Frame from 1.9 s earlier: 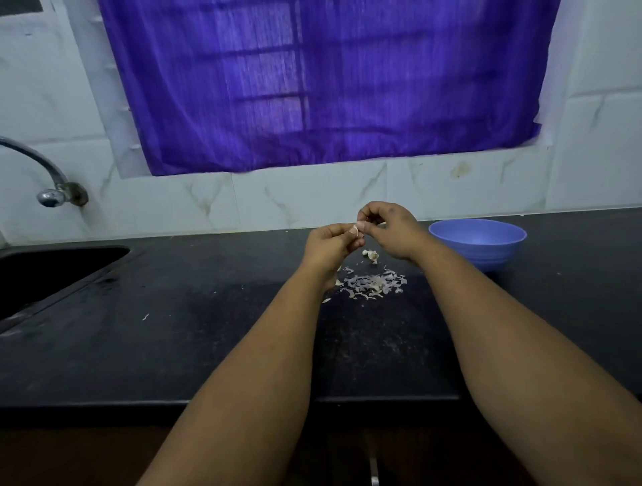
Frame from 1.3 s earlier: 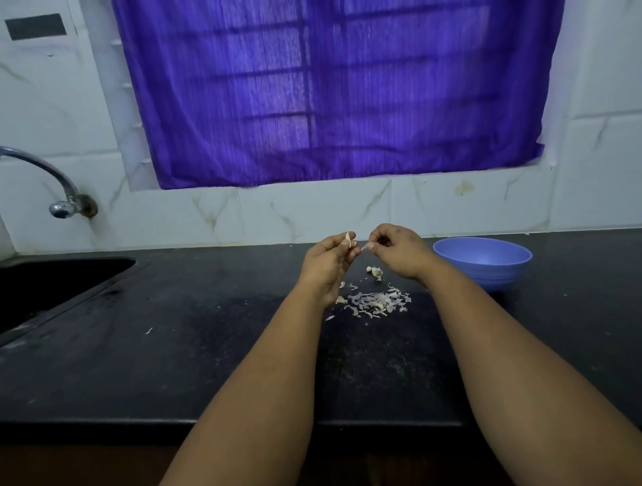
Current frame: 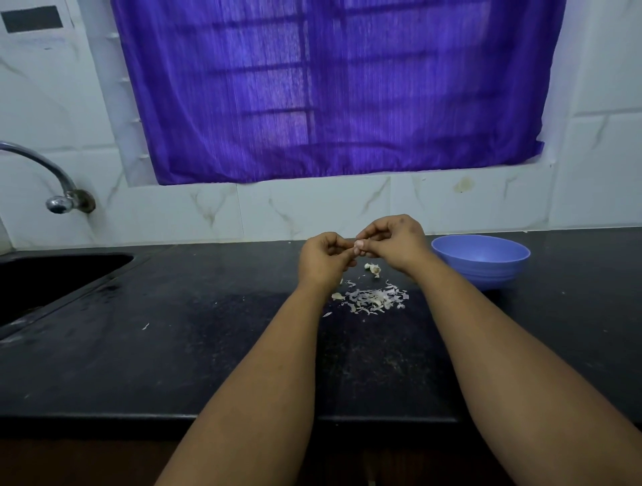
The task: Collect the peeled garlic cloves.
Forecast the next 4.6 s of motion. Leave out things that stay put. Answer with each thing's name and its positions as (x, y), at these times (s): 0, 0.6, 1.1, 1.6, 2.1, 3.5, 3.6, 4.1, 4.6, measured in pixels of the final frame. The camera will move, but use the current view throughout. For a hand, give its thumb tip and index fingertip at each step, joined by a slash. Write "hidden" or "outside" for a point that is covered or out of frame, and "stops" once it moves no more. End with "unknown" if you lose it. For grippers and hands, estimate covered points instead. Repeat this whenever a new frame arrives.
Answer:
left hand: (358, 249)/(351, 250) (357, 247)/(351, 242) (363, 251)/(353, 247) (363, 251)/(356, 245) (354, 242)/(355, 236) (358, 253)/(361, 246) (359, 251)/(362, 245) (353, 245)/(351, 240) (352, 243)/(352, 236)
right hand: (358, 246)/(359, 242) (359, 239)/(357, 237) (361, 243)/(372, 215) (361, 240)/(377, 219) (359, 234)/(358, 223) (360, 244)/(362, 245) (361, 243)/(361, 244) (359, 242)/(360, 245) (365, 250)/(366, 244)

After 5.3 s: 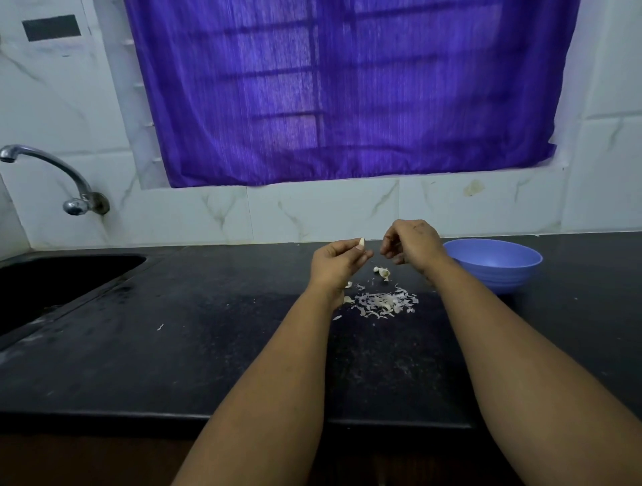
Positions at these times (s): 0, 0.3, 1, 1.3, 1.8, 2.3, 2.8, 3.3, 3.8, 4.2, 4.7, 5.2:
right hand: (391, 231)/(383, 246) (368, 245)/(369, 238) (367, 245)/(364, 238) (369, 244)/(365, 236) (363, 243)/(363, 236) (366, 242)/(365, 234) (368, 247)/(372, 242) (370, 245)/(370, 245) (365, 253)/(372, 235) (364, 248)/(382, 222) stops

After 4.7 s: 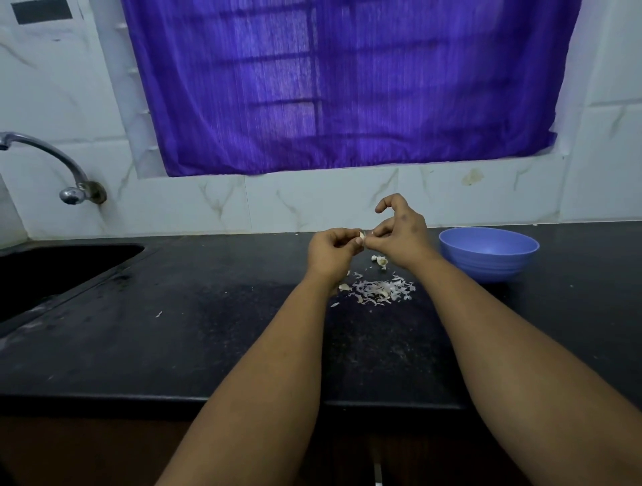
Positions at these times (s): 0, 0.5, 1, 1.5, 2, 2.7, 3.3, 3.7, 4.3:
left hand: (359, 241)/(359, 235) (354, 241)/(363, 235) (356, 236)/(361, 232) (363, 235)/(368, 235) (346, 237)/(350, 235) (360, 241)/(361, 237) (351, 235)/(354, 242) (355, 237)/(356, 243) (339, 236)/(347, 237)
right hand: (361, 238)/(378, 214) (362, 238)/(380, 215) (356, 237)/(378, 210) (361, 232)/(378, 212) (387, 225)/(380, 224) (363, 236)/(364, 229) (359, 243)/(360, 237) (361, 239)/(361, 242) (370, 239)/(369, 238)

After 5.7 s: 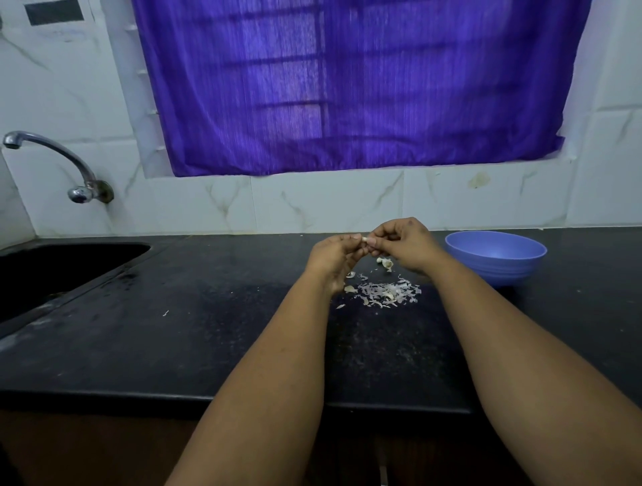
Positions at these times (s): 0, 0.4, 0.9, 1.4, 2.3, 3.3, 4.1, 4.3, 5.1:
left hand: (361, 242)/(363, 241) (366, 238)/(364, 240) (362, 238)/(360, 242) (360, 235)/(361, 233) (359, 233)/(360, 227) (369, 246)/(368, 244) (346, 250)/(349, 256) (333, 250)/(331, 246) (340, 280)/(330, 274)
right hand: (367, 243)/(367, 244) (370, 232)/(374, 236) (370, 232)/(372, 236) (367, 231)/(365, 235) (376, 237)/(386, 257) (370, 238)/(375, 242) (406, 231)/(399, 230) (368, 286)/(382, 270) (391, 263)/(385, 256)

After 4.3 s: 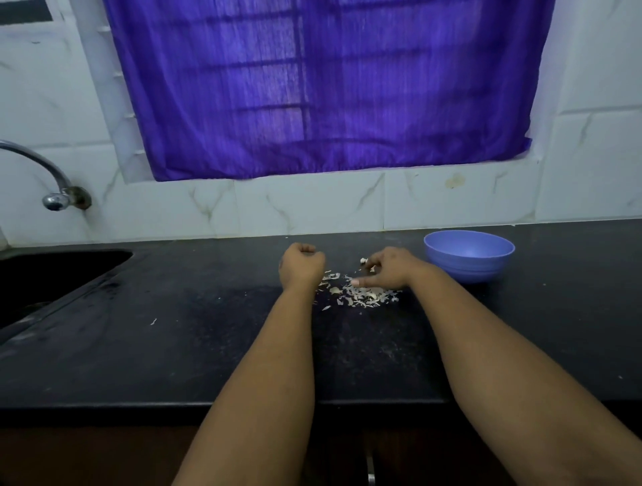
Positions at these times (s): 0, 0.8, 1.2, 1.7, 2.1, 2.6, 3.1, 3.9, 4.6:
thin garlic clove: hidden (333, 290) (337, 289) (334, 270) (335, 268) (349, 249) stops
left hand: (317, 254)/(316, 250) (325, 282)/(315, 276) (334, 282)/(328, 277) (331, 265)/(330, 269) (310, 239)/(336, 264) (333, 267)/(328, 272) (342, 249)/(346, 258) (344, 257)/(341, 256) (342, 254)/(340, 262)
right hand: (351, 287)/(365, 271) (373, 265)/(368, 257) (365, 288)/(361, 283) (374, 263)/(379, 259) (348, 261)/(351, 258) (351, 243)/(353, 251) (348, 260)/(348, 256) (350, 257)/(353, 254) (369, 264)/(363, 267)

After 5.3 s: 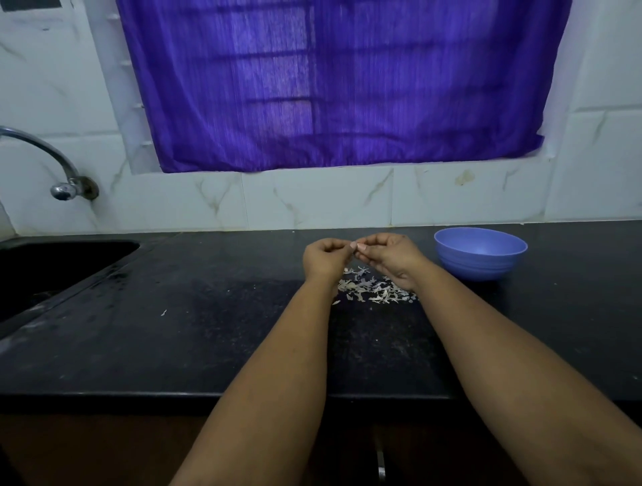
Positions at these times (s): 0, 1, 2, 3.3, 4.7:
thin garlic clove: (355, 246) (352, 238) (381, 230) (359, 234) (358, 230)
left hand: (355, 248)/(354, 248) (347, 235)/(348, 240) (347, 272)/(355, 254) (361, 238)/(360, 237) (358, 233)/(357, 232)
right hand: (359, 250)/(356, 246) (351, 245)/(353, 236) (368, 233)/(365, 226) (358, 235)/(365, 214) (359, 228)/(380, 198)

